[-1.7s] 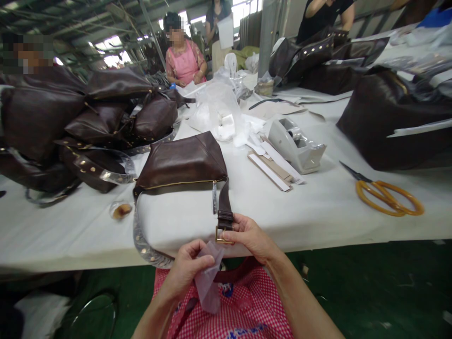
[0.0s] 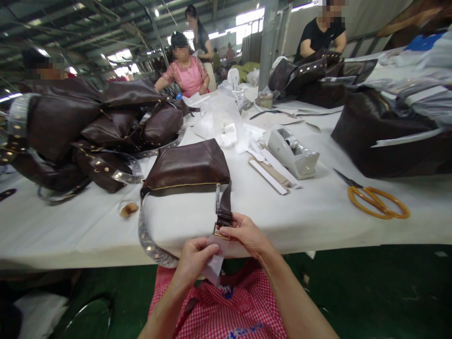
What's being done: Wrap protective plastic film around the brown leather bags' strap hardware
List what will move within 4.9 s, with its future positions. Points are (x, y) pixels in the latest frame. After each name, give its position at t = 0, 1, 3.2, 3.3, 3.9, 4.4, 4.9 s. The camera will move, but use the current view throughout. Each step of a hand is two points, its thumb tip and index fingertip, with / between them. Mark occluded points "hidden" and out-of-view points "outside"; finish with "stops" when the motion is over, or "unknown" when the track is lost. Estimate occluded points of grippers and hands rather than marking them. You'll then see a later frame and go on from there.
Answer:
brown leather shoulder bag with buckle strap: (189, 169) (188, 168) hidden (177, 176) (179, 175) stops
translucent plastic film piece: (214, 261) (214, 257) hidden (205, 245) (201, 262) (201, 259) (202, 255)

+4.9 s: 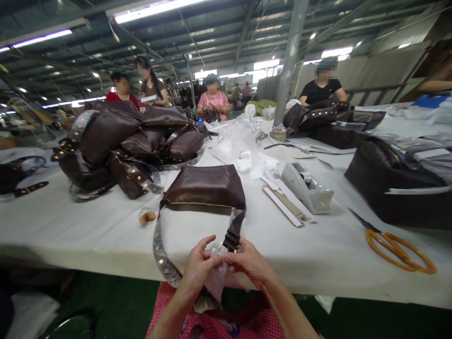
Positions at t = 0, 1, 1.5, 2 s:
brown leather shoulder bag with buckle strap: (204, 189) (209, 185) (214, 183) (216, 182)
translucent plastic film piece: (216, 274) (214, 267) (219, 264) (219, 265)
left hand: (223, 256)/(216, 238) (214, 260)/(212, 264) (222, 254)/(214, 260) (223, 255)/(215, 260)
right hand: (222, 256)/(225, 244) (229, 238)/(231, 237) (236, 239)/(235, 232) (237, 240)/(235, 231)

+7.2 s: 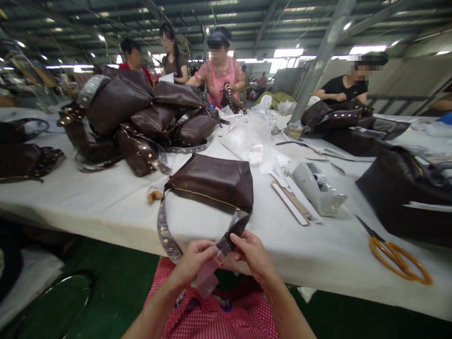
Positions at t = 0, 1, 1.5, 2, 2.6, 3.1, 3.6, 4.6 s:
brown leather shoulder bag with buckle strap: (213, 183) (216, 180) (218, 179) (219, 179) (222, 180) (222, 180) (222, 180) (207, 174)
translucent plastic film piece: (209, 274) (222, 273) (226, 274) (222, 261) (228, 279) (221, 278) (224, 274) (226, 186)
left hand: (220, 252)/(222, 255) (231, 252)/(231, 242) (233, 244)/(230, 245) (233, 243)/(231, 246) (240, 255)/(241, 253) (232, 264)/(230, 263) (236, 256)/(236, 255) (219, 183)/(221, 194)
right hand: (230, 234)/(229, 236) (238, 231)/(233, 234) (237, 235)/(233, 232) (237, 236)/(236, 233) (239, 239)/(238, 233) (238, 236)/(239, 234) (239, 236)/(240, 235) (238, 201)/(231, 206)

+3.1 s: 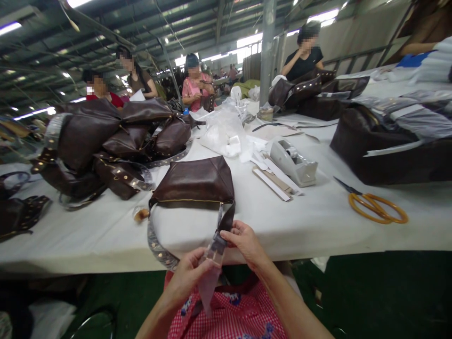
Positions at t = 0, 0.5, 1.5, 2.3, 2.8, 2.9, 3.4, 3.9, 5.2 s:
brown leather shoulder bag with buckle strap: (194, 183) (195, 183) (175, 182) (138, 194) (133, 184) (129, 186) (135, 185) (129, 185) (136, 185)
translucent plastic film piece: (210, 277) (213, 272) (196, 188) (202, 84) (156, 73) (152, 76) (162, 77) (167, 69) (187, 55)
left hand: (217, 261)/(219, 260) (220, 251)/(224, 250) (185, 188)/(193, 197) (191, 146)/(188, 124) (159, 104)/(179, 118) (156, 104)/(174, 118) (167, 111)/(178, 116) (175, 111)/(184, 114) (193, 116)/(200, 129)
right hand: (219, 232)/(224, 230) (221, 232)/(225, 230) (211, 199)/(208, 205) (177, 117)/(186, 133) (165, 104)/(178, 123) (174, 105)/(185, 115) (180, 110)/(171, 113) (180, 102)/(170, 100) (182, 72)/(196, 86)

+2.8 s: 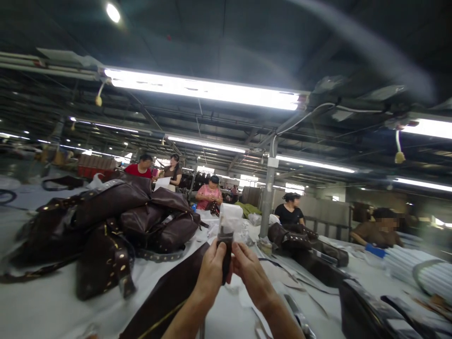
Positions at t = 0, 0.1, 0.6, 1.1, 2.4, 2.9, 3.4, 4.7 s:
translucent plastic film piece: (230, 220) (227, 220) (230, 221) (237, 222) (252, 224) (254, 225) (252, 228) (242, 227)
left hand: (228, 240)/(230, 249) (224, 237)/(226, 247) (226, 243)/(229, 246) (233, 247)/(235, 249) (243, 255)/(243, 266) (241, 250)/(244, 261) (242, 247)/(244, 258) (238, 247)/(237, 246)
right hand: (232, 243)/(228, 253) (235, 244)/(234, 248) (236, 247)/(227, 243) (241, 245)/(232, 238) (249, 234)/(249, 237) (248, 236)/(248, 238) (244, 240)/(242, 248) (243, 252)/(241, 247)

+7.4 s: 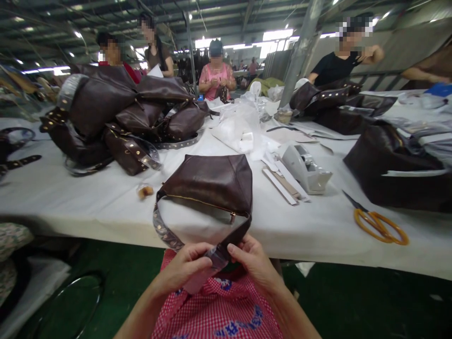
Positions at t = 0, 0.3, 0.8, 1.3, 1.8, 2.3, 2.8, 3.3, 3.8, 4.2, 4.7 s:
brown leather shoulder bag with buckle strap: (210, 184) (213, 182) (217, 179) stops
translucent plastic film piece: (207, 268) (215, 253) (220, 250) (216, 254) (221, 246) (212, 257) (213, 251) (214, 250) (215, 254) (210, 260) (211, 252)
left hand: (214, 263)/(222, 260) (219, 257)/(223, 259) (224, 250)/(226, 247) (221, 241)/(216, 245) (223, 236)/(217, 233) (219, 244)/(217, 243) (217, 240)/(214, 234) (217, 238)/(218, 238) (222, 235)/(219, 242) (225, 233)/(221, 238) (215, 245)/(216, 246)
right hand: (227, 246)/(226, 239) (231, 248)/(228, 233) (231, 243)/(232, 231) (231, 240)/(231, 229) (229, 235)/(232, 229) (228, 233)/(230, 236) (228, 234)/(228, 232) stops

